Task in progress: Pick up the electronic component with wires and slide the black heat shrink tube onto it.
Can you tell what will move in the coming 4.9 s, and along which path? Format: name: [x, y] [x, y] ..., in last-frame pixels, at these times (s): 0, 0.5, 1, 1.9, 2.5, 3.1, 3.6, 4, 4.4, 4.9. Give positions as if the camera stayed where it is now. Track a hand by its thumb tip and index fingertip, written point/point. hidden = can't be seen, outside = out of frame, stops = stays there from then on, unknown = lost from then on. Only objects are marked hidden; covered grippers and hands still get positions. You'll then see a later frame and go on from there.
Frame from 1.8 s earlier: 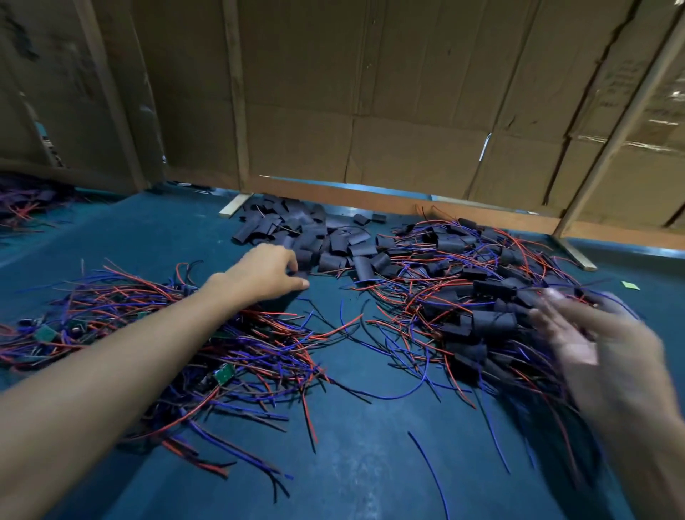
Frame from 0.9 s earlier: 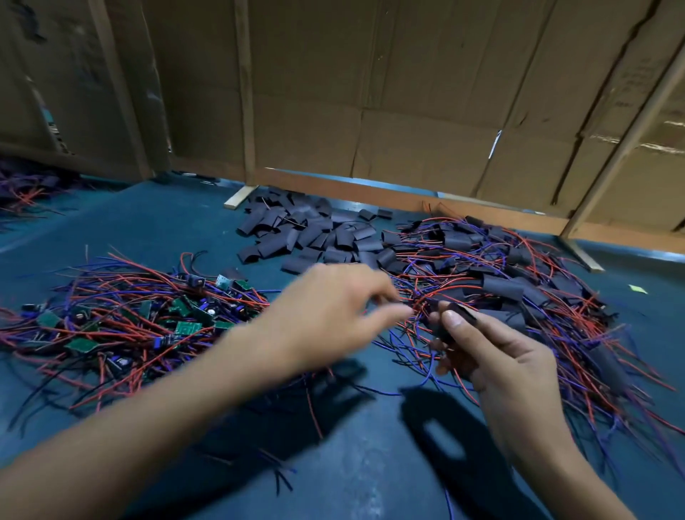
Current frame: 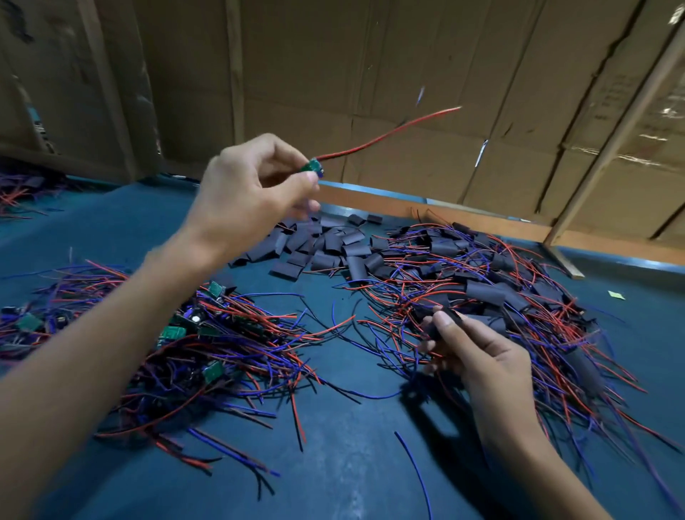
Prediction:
black heat shrink tube: [449, 319] [377, 364] [358, 383] [376, 373] [412, 341] [417, 361] [426, 353] [434, 355] [433, 365] [477, 338]
small circuit board with wires: [312, 168] [316, 251] [315, 244] [366, 266] [402, 308] [399, 331] [403, 330] [411, 344] [417, 351] [468, 332]
left hand: [309, 178]/[305, 174] [322, 254]/[318, 284] [321, 248]/[315, 288] [364, 277]/[368, 273] [404, 317]/[404, 309] [399, 335]/[395, 330] [392, 329]/[406, 326] [401, 344]/[412, 335] [418, 357]/[415, 349] [371, 300]/[393, 270]
right hand: [442, 321]/[428, 320] [363, 381]/[357, 370] [350, 401]/[338, 371] [366, 385]/[359, 373] [400, 350]/[409, 321] [396, 359]/[395, 345] [402, 354]/[392, 330] [399, 366]/[402, 320] [409, 366]/[398, 314] [462, 335]/[462, 271]

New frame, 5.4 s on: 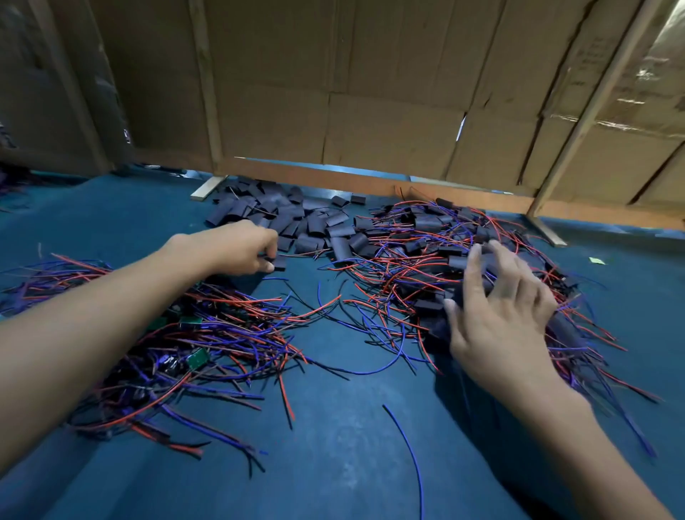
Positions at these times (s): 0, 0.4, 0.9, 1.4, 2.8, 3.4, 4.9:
black heat shrink tube: [276, 263] [275, 213] [264, 266] [272, 258] [301, 260] [307, 266] [313, 276]
small circuit board with wires: hidden hidden hidden [283, 308] [367, 276] [387, 292] [407, 305]
left hand: [271, 269]/[269, 256] [281, 228]/[272, 176] [270, 274]/[267, 232] [273, 272]/[275, 236] [300, 278]/[304, 246] [304, 283]/[313, 247] [310, 289]/[317, 256]
right hand: [455, 305]/[480, 257] [266, 309]/[277, 270] [334, 313]/[344, 316] [281, 300]/[297, 300] [363, 259]/[355, 291] [376, 287]/[409, 296] [379, 281]/[386, 279]

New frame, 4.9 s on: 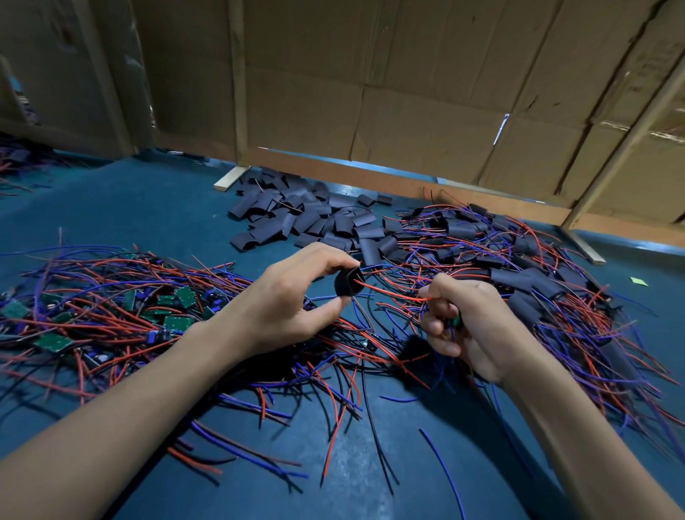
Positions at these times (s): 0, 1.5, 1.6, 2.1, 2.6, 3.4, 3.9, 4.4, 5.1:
black heat shrink tube: [349, 282] [363, 289] [377, 273] [442, 298] [515, 325] stops
small circuit board with wires: [451, 321] [382, 287] [394, 277] hidden hidden hidden hidden hidden hidden
black heat shrink tube: hidden hidden hidden [311, 275] [313, 278] [317, 284] [325, 285] [338, 284] [338, 288]
small circuit board with wires: hidden hidden hidden [320, 311] [340, 322] [404, 310] [436, 347] [444, 302] [420, 308]
left hand: [344, 296]/[354, 261] [357, 293]/[367, 259] [364, 299]/[367, 237] [310, 309]/[318, 301] [326, 271]/[323, 243] [330, 298]/[329, 262] [335, 299]/[340, 259] [349, 306]/[346, 267] [349, 299]/[339, 273]
right hand: [421, 293]/[426, 290] [383, 293]/[387, 291] [405, 279]/[411, 277] [538, 271]/[545, 250] [343, 320]/[338, 308] [396, 307]/[399, 299] [407, 336]/[398, 325] [428, 290]/[431, 286] [389, 307]/[386, 303]

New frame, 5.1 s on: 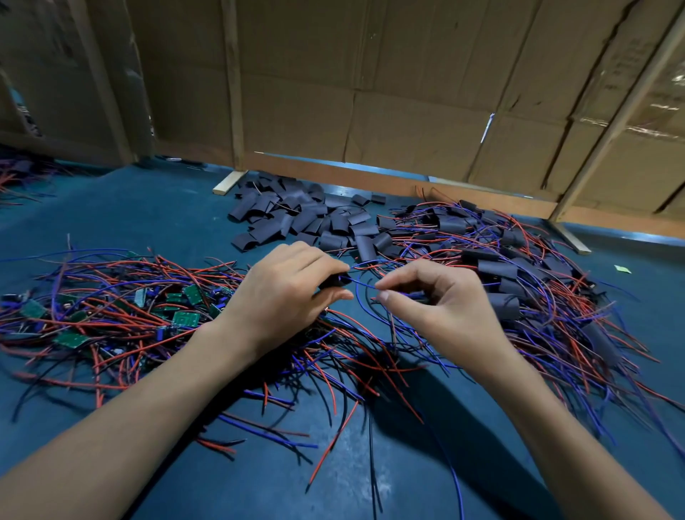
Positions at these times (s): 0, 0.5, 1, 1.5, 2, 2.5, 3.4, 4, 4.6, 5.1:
black heat shrink tube: [336, 280] [331, 275] [340, 279] [350, 284] [364, 296] [365, 293] [436, 267] [477, 253] stops
small circuit board with wires: [412, 295] [410, 295] [395, 285] [364, 287] [373, 293] [377, 292] hidden hidden hidden hidden
small circuit board with wires: hidden hidden hidden hidden hidden hidden [329, 328] [340, 313] [403, 296] [436, 283]
left hand: [347, 290]/[337, 266] [349, 292]/[334, 256] [346, 278]/[341, 270] [351, 290]/[349, 262] [361, 295]/[365, 274] [363, 293]/[377, 261] [326, 320]/[347, 301] [334, 306]/[337, 296] [320, 242]/[338, 235] [309, 251]/[321, 225]
right hand: [383, 295]/[381, 291] [401, 277]/[399, 275] [375, 289]/[384, 263] [367, 300]/[370, 287] [372, 298]/[373, 297] [376, 303]/[384, 291] [462, 272]/[456, 258] [353, 306]/[357, 280] [384, 300]/[390, 284] [404, 283]/[413, 289]

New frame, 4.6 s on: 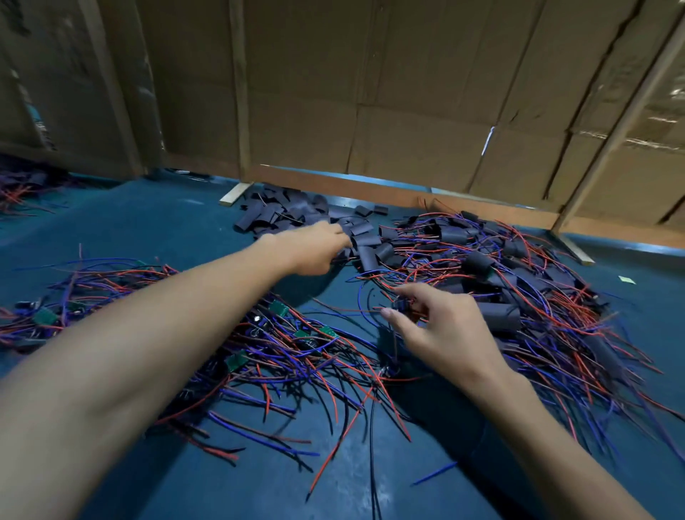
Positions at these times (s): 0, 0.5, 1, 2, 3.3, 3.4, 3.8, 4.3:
black heat shrink tube: hidden [329, 268] [317, 275] [338, 268] [327, 277] [336, 282] [351, 288] [368, 290]
small circuit board with wires: [404, 306] [436, 292] [446, 295] [450, 289] [440, 297] [434, 300] [401, 298] [379, 289]
left hand: [323, 252]/[341, 245] [312, 261]/[324, 235] [338, 273]/[320, 267] [343, 283]/[338, 247] [326, 290]/[330, 261] [332, 295]/[340, 269] [346, 291]/[350, 281] [363, 296]/[366, 269]
right hand: [385, 309]/[391, 293] [404, 292]/[413, 298] [424, 293]/[433, 297] [424, 272]/[430, 278] [410, 291]/[423, 298] [399, 294]/[410, 297] [379, 304]/[398, 283] [384, 292]/[386, 299]

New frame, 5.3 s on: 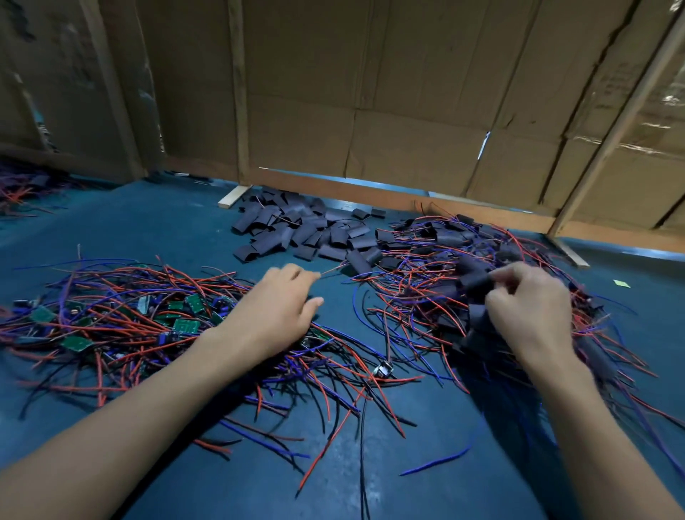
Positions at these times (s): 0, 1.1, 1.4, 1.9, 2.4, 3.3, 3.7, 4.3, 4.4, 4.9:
black heat shrink tube: [476, 282] [463, 297] [463, 297] [463, 297] [463, 297] [463, 297] [463, 297] hidden hidden hidden
black heat shrink tube: hidden hidden [306, 265] [309, 289] [305, 290] [317, 272] [321, 278] [325, 271] [324, 272] [328, 277]
small circuit board with wires: hidden hidden [370, 331] [348, 300] [372, 259] [422, 251] [412, 253] [346, 268] stops
left hand: [317, 293]/[316, 265] [323, 261]/[329, 235] [303, 284]/[307, 239] [304, 301]/[317, 273] [299, 302]/[313, 272] [314, 293]/[318, 251] [319, 298]/[321, 258] [316, 291]/[321, 244] [315, 291]/[320, 243] [316, 291]/[325, 246]
right hand: [502, 292]/[491, 277] [355, 322]/[359, 301] [385, 328]/[384, 329] [350, 304]/[355, 290] [369, 242]/[364, 254] [410, 246]/[413, 257] [404, 246]/[405, 260] [355, 281]/[347, 268] [354, 278]/[343, 266] [358, 267]/[357, 266]

